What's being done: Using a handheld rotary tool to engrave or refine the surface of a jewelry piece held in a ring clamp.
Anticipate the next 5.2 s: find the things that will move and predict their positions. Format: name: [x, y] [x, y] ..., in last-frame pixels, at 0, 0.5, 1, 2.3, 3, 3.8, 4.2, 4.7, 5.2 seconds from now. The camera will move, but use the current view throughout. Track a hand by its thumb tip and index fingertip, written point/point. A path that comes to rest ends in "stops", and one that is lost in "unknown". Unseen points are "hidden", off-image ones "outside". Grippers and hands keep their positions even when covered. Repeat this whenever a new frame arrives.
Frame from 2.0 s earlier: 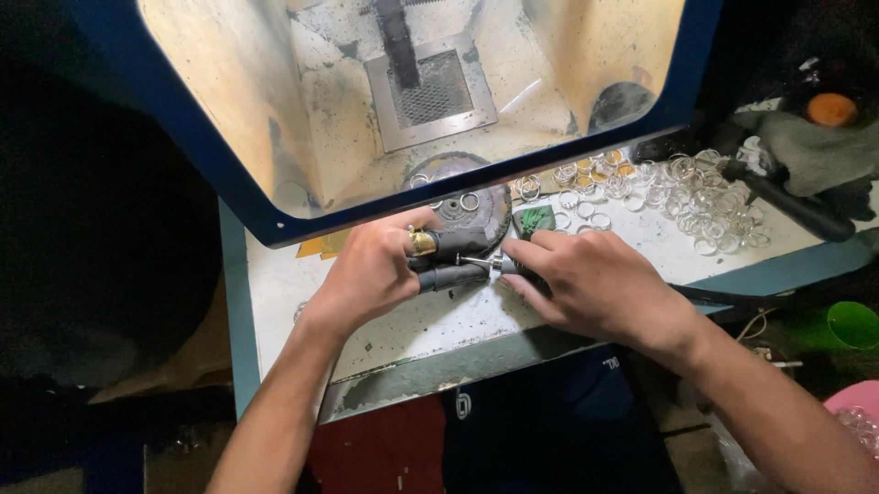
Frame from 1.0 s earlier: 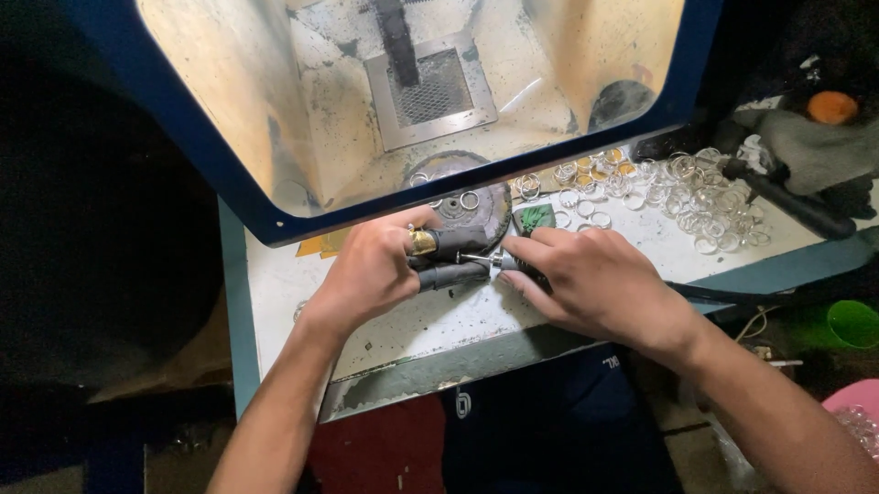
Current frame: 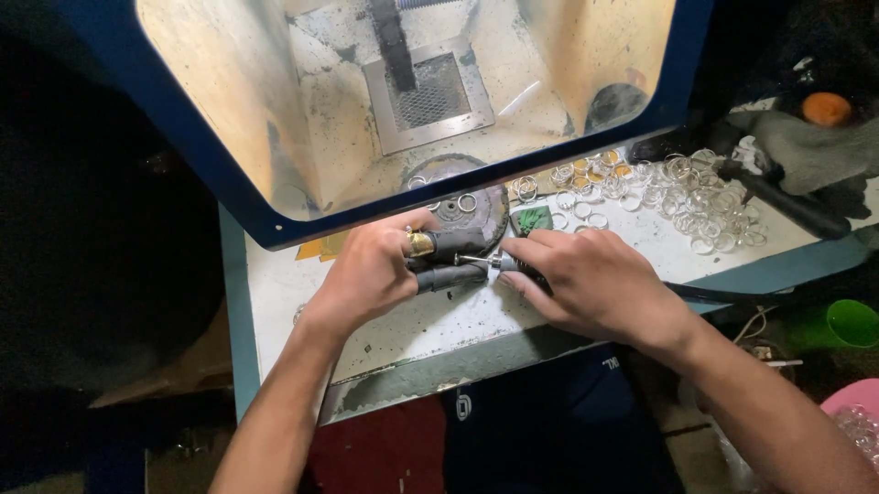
handheld rotary tool: [521, 268] [521, 271] [617, 259] [570, 237] [573, 245] [577, 250] [582, 251] stops
silver ring: [457, 259] [458, 263] [463, 268] hidden [286, 327] [286, 327] [264, 295] [260, 290] [280, 283]
silver ring: [299, 314] [299, 314] [299, 314] [299, 314] [299, 314] [299, 314] [289, 279] [293, 271] [293, 271]
left hand: [417, 272]/[432, 271] [425, 270]/[431, 268] [435, 258]/[437, 254] [297, 350]/[294, 312] [350, 340]/[296, 335] [325, 347]/[241, 271] [313, 317]/[231, 223] [264, 332]/[245, 310] [292, 323]/[285, 327]
right hand: [511, 275]/[505, 252] [511, 279]/[510, 257] [591, 271]/[592, 229] [569, 256]/[555, 205] [564, 263]/[560, 208] [559, 267]/[557, 216] [559, 265]/[560, 217] [563, 266]/[562, 220] [560, 271]/[558, 224]

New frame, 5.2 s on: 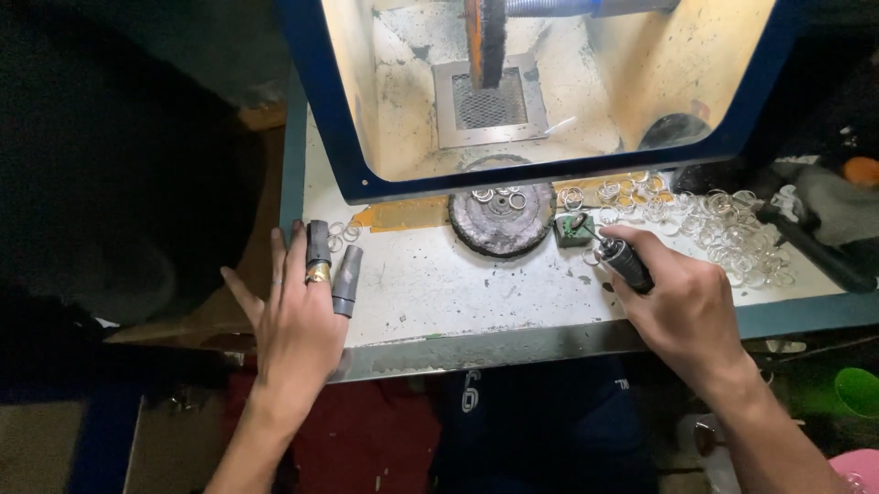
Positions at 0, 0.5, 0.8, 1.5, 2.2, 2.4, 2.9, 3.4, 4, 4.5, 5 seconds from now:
handheld rotary tool: [625, 263] [627, 266] [627, 263] [621, 263] [623, 265] [619, 266] [604, 267] [529, 238] [523, 228] stops
silver ring: [335, 243] [332, 244] [329, 245] [327, 219] [325, 192] [321, 189] [321, 189] [321, 189] [321, 189] hidden hidden
silver ring: [352, 232] [334, 232] [340, 228] [329, 207] [325, 177] [325, 177] [325, 177] [325, 177] [325, 177] hidden hidden
left hand: [343, 279]/[331, 285] [356, 241]/[313, 195] [338, 271]/[300, 277] [323, 234]/[298, 200] [329, 236]/[319, 228] [338, 253]/[324, 281] [386, 263]/[324, 229] [463, 340]/[459, 313] [500, 261]/[479, 250] [306, 228]/[303, 218] [300, 175]/[314, 185]
right hand: [601, 275]/[607, 230] [603, 277]/[608, 233] [602, 277]/[611, 232] [597, 276]/[603, 229] [594, 280]/[603, 233] [593, 276]/[600, 231] [572, 285]/[580, 235] [510, 251]/[514, 220] [505, 247]/[505, 203] [506, 248]/[504, 209] [504, 246]/[504, 212]

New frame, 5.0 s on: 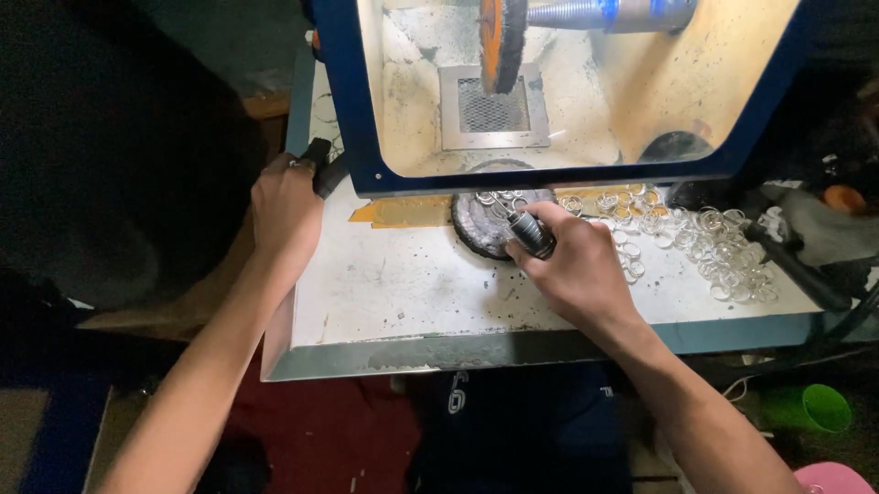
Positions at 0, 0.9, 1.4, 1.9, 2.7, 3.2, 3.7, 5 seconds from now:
handheld rotary tool: [532, 233] [531, 231] [531, 230] [527, 235] [591, 253] [618, 275] [616, 274] [554, 276]
left hand: [307, 165]/[318, 176] [290, 186]/[301, 188] [396, 291]/[394, 273] [503, 267]/[479, 252] [485, 256]/[470, 262] [463, 260]/[467, 262] [457, 254]/[453, 266] [500, 252]/[492, 248]
right hand: [511, 247]/[512, 215] [508, 248]/[510, 211] [509, 246]/[509, 211] [507, 250]/[503, 196] [574, 256]/[591, 227] [602, 278]/[619, 252] [601, 278]/[617, 255] [541, 285]/[555, 260]

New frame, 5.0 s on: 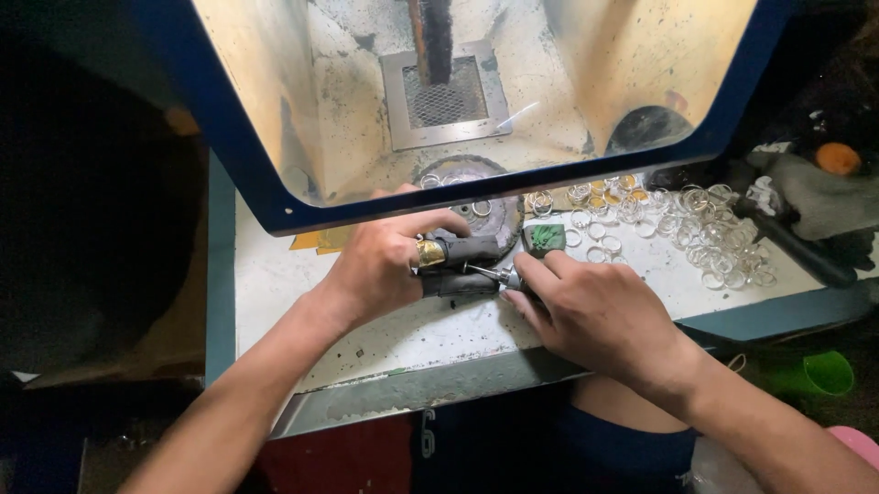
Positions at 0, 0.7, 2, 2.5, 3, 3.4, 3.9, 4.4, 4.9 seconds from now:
left hand: [462, 267]/[451, 264] [471, 270]/[463, 261] [471, 276]/[465, 257] [471, 284]/[461, 260] [461, 281]/[456, 263] stops

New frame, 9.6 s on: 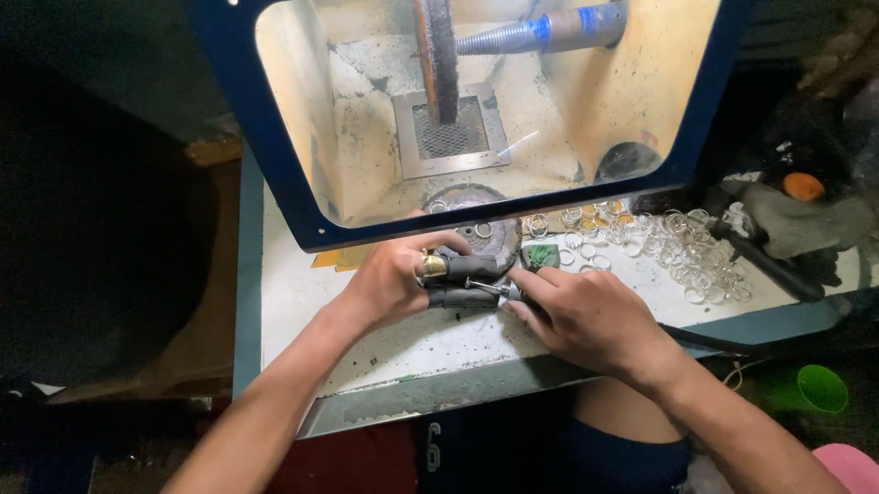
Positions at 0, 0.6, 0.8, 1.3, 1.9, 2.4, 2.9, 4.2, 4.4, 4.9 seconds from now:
handheld rotary tool: [525, 295] [524, 296] [525, 295] [526, 297] [523, 294] [523, 297] [523, 297] [568, 298] [606, 293] [624, 293]
left hand: [463, 292]/[461, 273] [466, 294]/[468, 271] [463, 292]/[464, 270] [464, 290]/[458, 277] [469, 293]/[465, 272] [459, 294]/[464, 281] [458, 292]/[456, 285] [433, 279]/[454, 271] [437, 282]/[456, 275] [276, 252]/[279, 246]
right hand: [518, 303]/[510, 273] [518, 306]/[508, 274] [520, 302]/[511, 272] [518, 305]/[507, 271] [518, 306]/[513, 273] [517, 303]/[512, 275] [517, 305]/[509, 271] [550, 306]/[553, 267] [584, 295]/[591, 264] [604, 295]/[610, 269]

